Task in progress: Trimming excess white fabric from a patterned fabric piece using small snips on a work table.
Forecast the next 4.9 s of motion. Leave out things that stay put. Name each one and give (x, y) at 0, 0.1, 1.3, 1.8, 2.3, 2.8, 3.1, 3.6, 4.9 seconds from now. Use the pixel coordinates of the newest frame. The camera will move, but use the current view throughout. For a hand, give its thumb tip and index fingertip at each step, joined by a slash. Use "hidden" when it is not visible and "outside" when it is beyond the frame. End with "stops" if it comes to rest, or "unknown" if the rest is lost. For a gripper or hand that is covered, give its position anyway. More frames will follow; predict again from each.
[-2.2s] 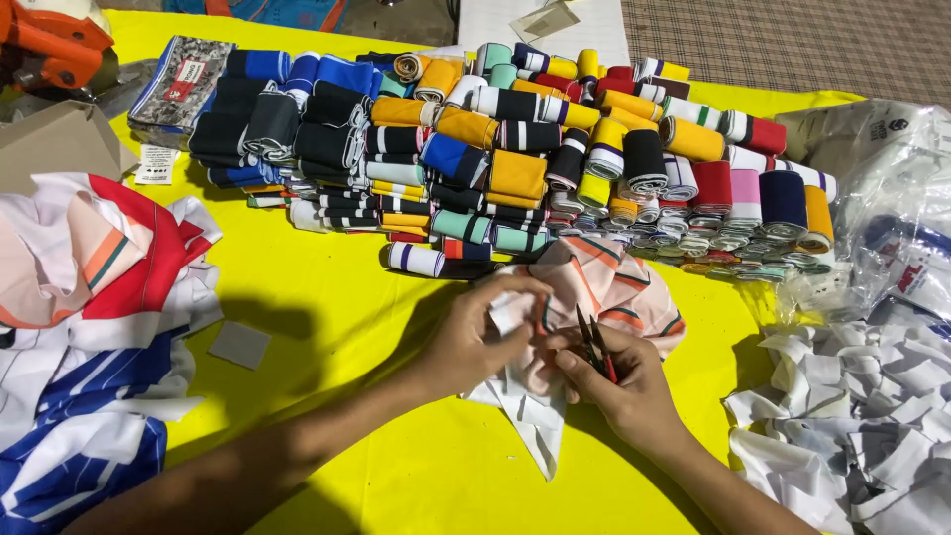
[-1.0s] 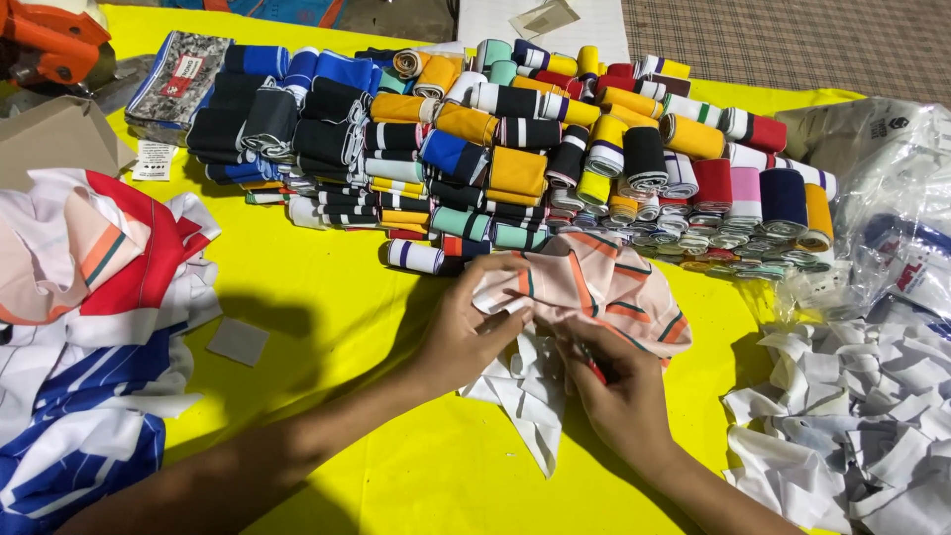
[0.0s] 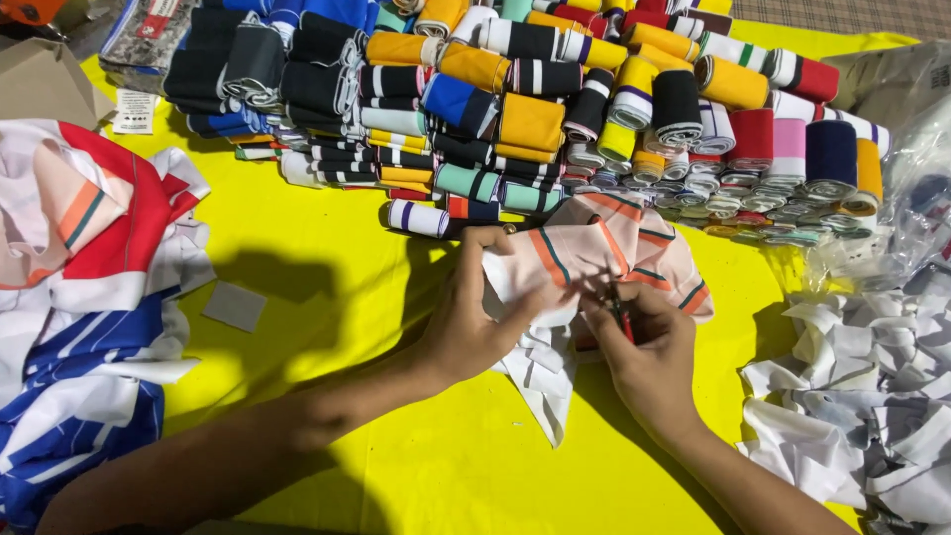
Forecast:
red and black thread snips: (620, 315) (631, 304) (571, 300) (570, 309) hidden hidden hidden hidden hidden
left hand: (543, 290)/(502, 254) (545, 297)/(516, 262) (551, 292)/(548, 257) (545, 300)/(551, 250) (545, 305)/(556, 252) (548, 309)/(560, 254) (544, 313)/(558, 259) (546, 324)/(561, 265) (543, 306)/(556, 252)
right hand: (579, 306)/(584, 308) (591, 299)/(595, 307) (591, 313)/(567, 291) (581, 315)/(564, 331) (575, 319)/(570, 347) (575, 314)/(581, 356) (570, 315)/(581, 355) (570, 316)/(584, 360) (583, 316)/(570, 337)

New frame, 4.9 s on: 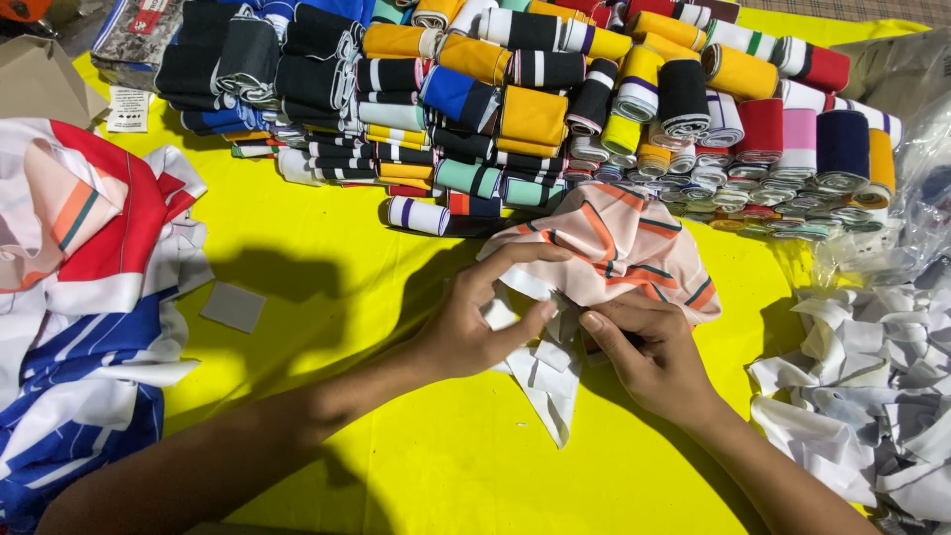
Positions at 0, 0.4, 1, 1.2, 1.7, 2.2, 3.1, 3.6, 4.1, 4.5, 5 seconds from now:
red and black thread snips: hidden hidden hidden hidden hidden hidden hidden (581, 305) (586, 312) (648, 348) (632, 308)
left hand: (550, 307)/(563, 252) (549, 311)/(570, 254) (554, 323)/(576, 268) (551, 324)/(575, 265) (551, 323)/(579, 267) (556, 331)/(586, 274) (554, 337)/(595, 277) (552, 285)/(546, 244) (547, 286)/(549, 247) (551, 283)/(549, 238) (550, 301)/(559, 234)
right hand: (590, 317)/(576, 337) (587, 324)/(579, 347) (587, 328)/(587, 354) (586, 329)/(584, 357) (590, 331)/(582, 353) (590, 336)/(580, 356) (590, 339)/(588, 367) (597, 312)/(603, 355) (592, 318)/(584, 345) (668, 389)/(614, 313) (605, 301)/(602, 279)

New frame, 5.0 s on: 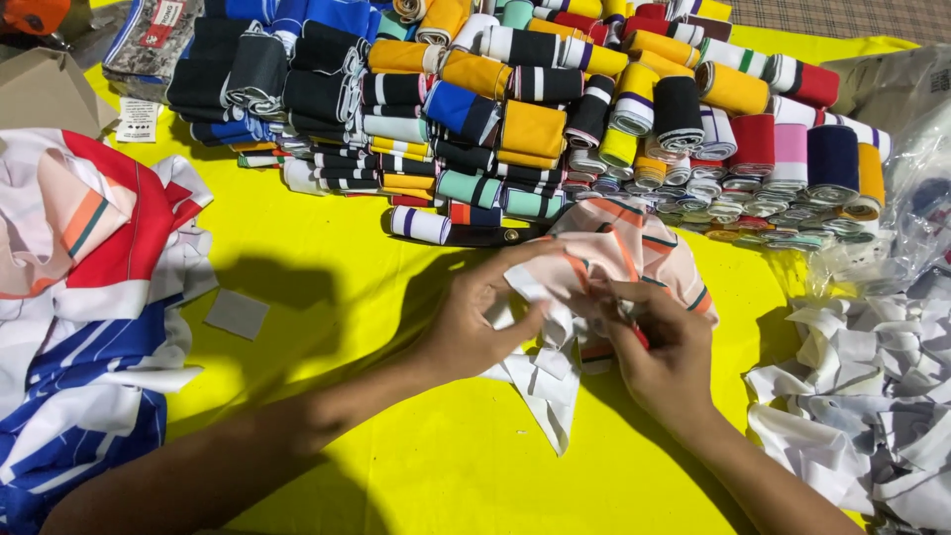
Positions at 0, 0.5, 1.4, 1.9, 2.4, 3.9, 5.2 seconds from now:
red and black thread snips: (630, 318) (637, 302) (575, 318) (575, 321) (575, 323) (577, 327) (591, 328)
left hand: (550, 311)/(559, 245) (565, 309)/(567, 252) (563, 323)/(562, 257) (565, 333)/(567, 267) (566, 334)/(566, 262) (560, 340)/(573, 271) (525, 269)/(522, 224)
right hand: (603, 311)/(601, 289) (617, 309)/(606, 278) (584, 326)/(572, 350) (579, 331)/(593, 370) (578, 331)/(598, 373) (582, 336)/(598, 380) (611, 328)/(566, 356)

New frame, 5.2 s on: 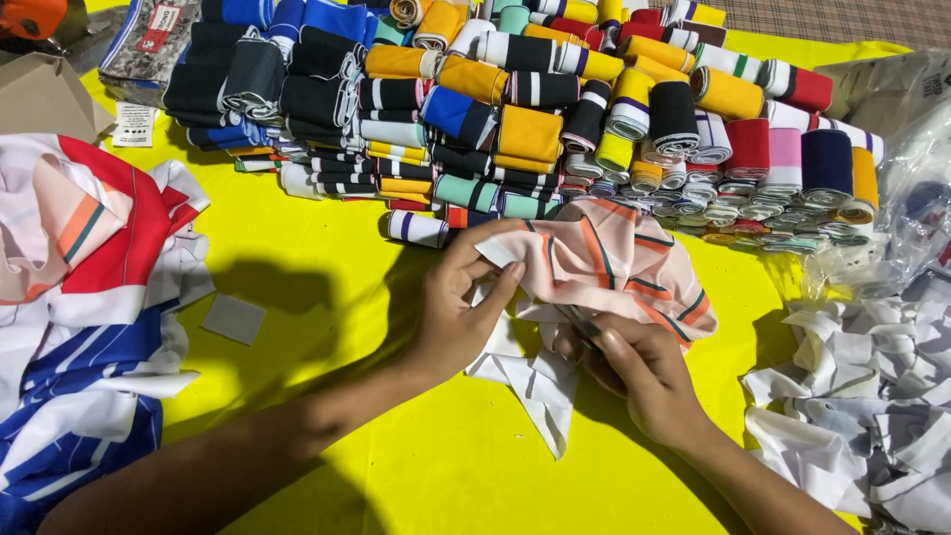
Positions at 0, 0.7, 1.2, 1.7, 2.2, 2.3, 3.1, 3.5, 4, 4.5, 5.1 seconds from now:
peach striped fabric piece: (612, 266) (616, 263) (616, 274) (602, 272) (591, 271) (585, 268) (591, 267) (591, 266) (596, 264) (604, 270) (607, 275)
red and black thread snips: (587, 330) (666, 326) (688, 344) (687, 322) (682, 313) (678, 304) (694, 315) (714, 307) (700, 306) (606, 336) (576, 327)
left hand: (520, 271)/(518, 226) (520, 271)/(514, 207) (542, 292)/(542, 256) (535, 310)/(554, 253) (536, 309)/(533, 226) (570, 358)/(552, 215) (555, 311)/(555, 271) (549, 307)/(544, 284) (553, 313)/(571, 285) (555, 316)/(562, 286) (553, 330)/(572, 294)
right hand: (606, 329)/(562, 358) (601, 329)/(640, 354) (616, 336)/(657, 362) (614, 328)/(652, 359) (592, 317)/(604, 292) (583, 313)/(596, 298) (599, 304)/(601, 298) (643, 290)/(648, 304) (620, 294)/(662, 340) (600, 343)/(578, 310) (594, 340)/(576, 324)

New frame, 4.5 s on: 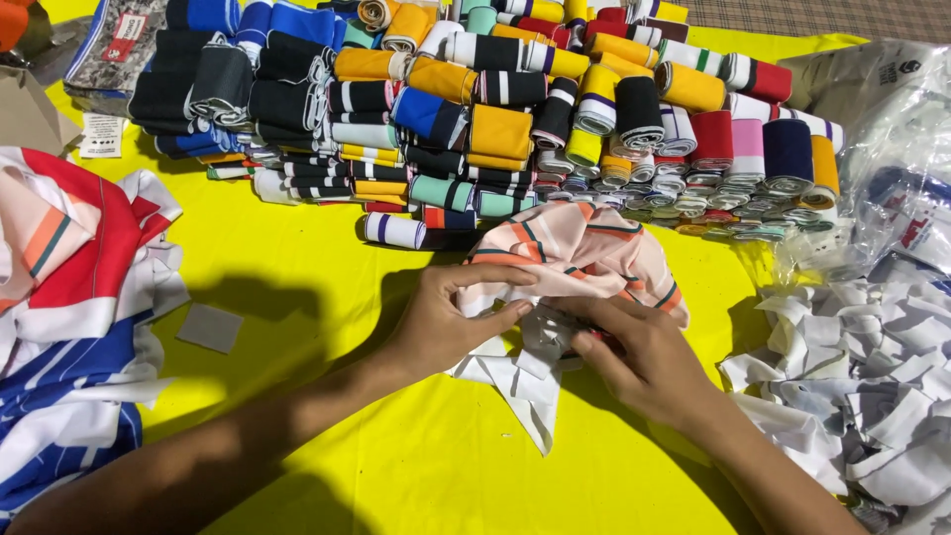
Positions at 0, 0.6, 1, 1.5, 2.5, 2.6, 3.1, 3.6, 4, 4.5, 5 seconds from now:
red and black thread snips: (582, 327) (556, 320) (550, 325) (549, 327) (544, 333) (543, 333) (540, 335) (537, 335) (534, 337) (532, 340) (548, 333)
left hand: (532, 309)/(538, 279) (531, 323)/(548, 287) (531, 332)/(550, 294) (527, 333)/(547, 296) (535, 335)/(560, 300) (534, 338)/(560, 301) (536, 342)/(561, 305) (536, 343)/(561, 307) (529, 347)/(557, 310) (530, 352)/(559, 310) (542, 349)/(563, 293)
right hand: (576, 333)/(555, 303) (573, 333)/(556, 317) (570, 336)/(554, 330) (569, 337)/(550, 333) (559, 340)/(553, 350) (562, 341)/(557, 353) (556, 342)/(569, 366) (557, 341)/(573, 370) (549, 343)/(569, 373) (544, 345)/(570, 376) (556, 344)/(558, 361)

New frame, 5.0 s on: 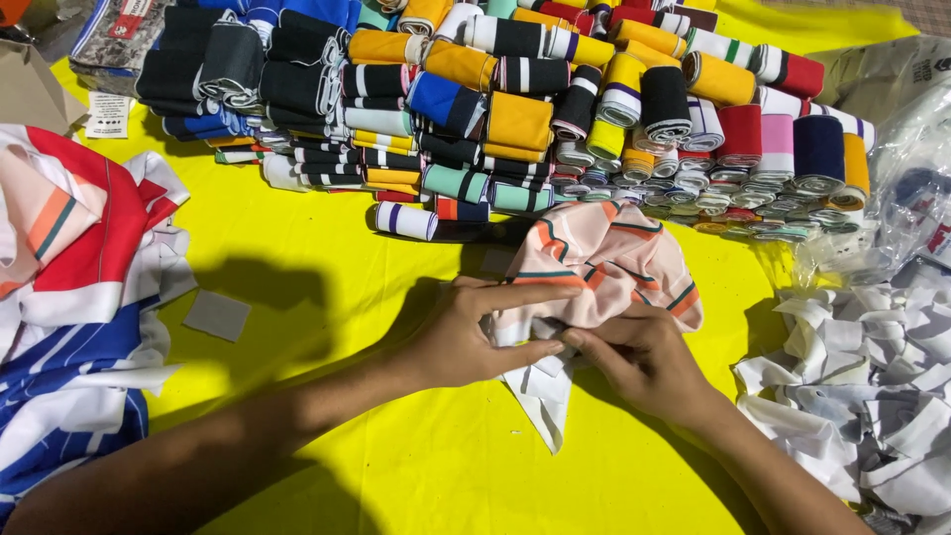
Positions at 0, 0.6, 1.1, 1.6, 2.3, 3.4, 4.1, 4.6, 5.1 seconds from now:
red and black thread snips: (562, 328) hidden hidden (576, 311) (584, 301) (579, 310) (578, 319) (574, 326) (563, 336)
left hand: (557, 346)/(581, 289) (543, 311)/(534, 260) (546, 314)/(557, 287) (543, 300)/(557, 263) (524, 273)/(503, 250) (542, 305)/(551, 284) (547, 320)/(565, 292) (548, 328)/(568, 297) (547, 340)/(572, 310)
right hand: (569, 340)/(571, 357) (590, 319)/(588, 348) (593, 324)/(581, 342) (589, 322)/(578, 314) (591, 312)/(574, 296) (586, 323)/(570, 302) (593, 330)/(601, 361) (582, 331)/(603, 372) (577, 341)/(615, 379)

